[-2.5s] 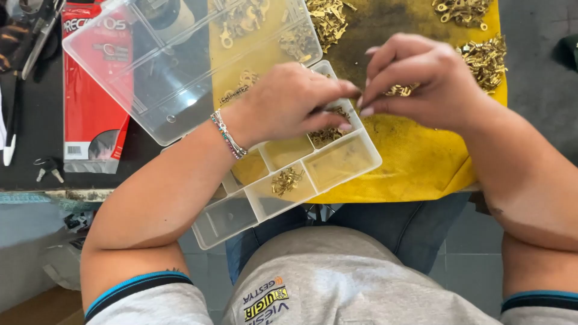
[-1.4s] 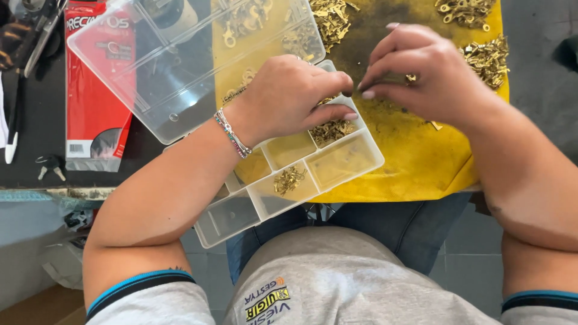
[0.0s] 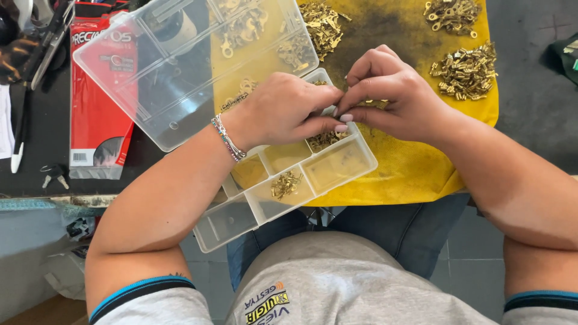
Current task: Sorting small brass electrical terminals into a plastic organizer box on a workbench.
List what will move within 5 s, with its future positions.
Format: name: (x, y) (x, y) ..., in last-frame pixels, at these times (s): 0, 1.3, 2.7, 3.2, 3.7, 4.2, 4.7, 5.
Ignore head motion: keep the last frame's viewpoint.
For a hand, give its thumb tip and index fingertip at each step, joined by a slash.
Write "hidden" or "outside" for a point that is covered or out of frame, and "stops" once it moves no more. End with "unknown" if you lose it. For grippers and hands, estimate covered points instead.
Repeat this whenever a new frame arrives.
small brass fork terminal: hidden hidden hidden hidden (378, 94) (355, 111) hidden hidden
left hand: (344, 129)/(326, 114) (344, 122)/(344, 94) (339, 121)/(322, 109) (336, 122)/(306, 122) (337, 123)/(304, 117) (348, 128)/(341, 101) (339, 130)/(316, 115) (341, 120)/(319, 113)
right hand: (343, 114)/(342, 110) (367, 100)/(367, 91) (384, 89)/(382, 84) (378, 96)/(378, 87) (390, 95)/(390, 86) (365, 109)/(361, 105) (363, 100)/(362, 101) (352, 103)/(353, 98)

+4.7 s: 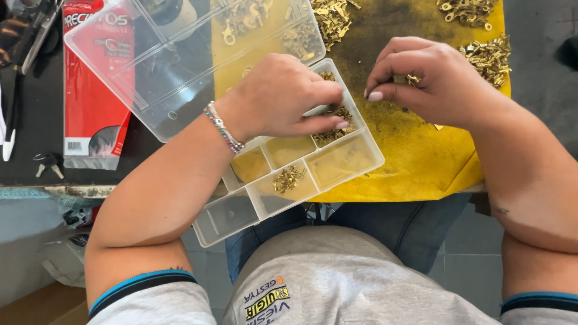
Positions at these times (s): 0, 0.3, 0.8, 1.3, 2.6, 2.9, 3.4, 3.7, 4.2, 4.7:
small brass terminal: hidden hidden hidden hidden hidden hidden (360, 90) (349, 93) hidden hidden
left hand: (346, 123)/(323, 107) (348, 113)/(325, 105) (348, 107)/(331, 104) (342, 105)/(327, 103) (340, 104)/(324, 109) (336, 107)/(304, 108) (353, 115)/(351, 83) (350, 97)/(331, 92) (344, 121)/(312, 113) (353, 123)/(346, 99)
right hand: (372, 92)/(371, 93) (360, 95)/(361, 90) (408, 93)/(409, 76) (408, 97)/(406, 83) (385, 86)/(389, 74) (408, 85)/(426, 63) (364, 98)/(368, 89) (366, 95)/(358, 87) (407, 84)/(413, 67) (357, 106)/(359, 97)

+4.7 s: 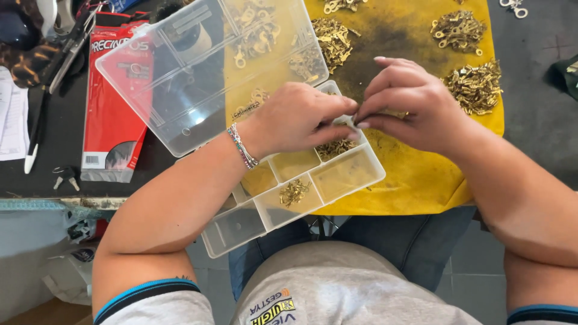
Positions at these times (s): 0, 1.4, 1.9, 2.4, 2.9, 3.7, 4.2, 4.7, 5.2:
left hand: (356, 139)/(350, 117) (354, 120)/(347, 110) (358, 121)/(346, 119) (360, 123)/(343, 121) (358, 130)/(352, 105) (310, 147)/(357, 136) (364, 219)/(361, 211) (354, 219)/(358, 211) (358, 225)/(357, 218)
right hand: (360, 124)/(361, 115) (370, 114)/(370, 107) (367, 117)/(368, 109) (372, 123)/(367, 114) (394, 129)/(391, 68) (454, 208)/(467, 191) (457, 203)/(458, 205) (463, 206)/(459, 203) (463, 211)/(456, 208)

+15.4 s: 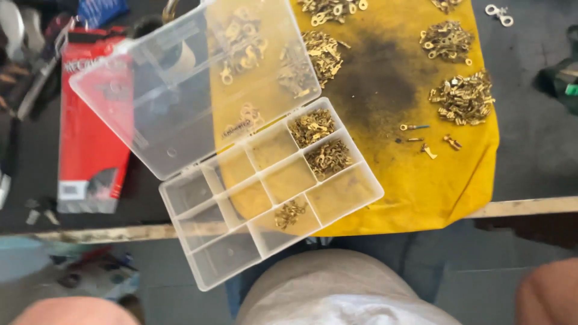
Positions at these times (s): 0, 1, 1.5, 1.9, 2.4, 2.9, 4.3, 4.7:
clear plastic organizer box with hinged lid: (264, 175) (264, 175) (264, 175) (264, 175) (256, 181) (270, 180) (377, 126) (368, 122)

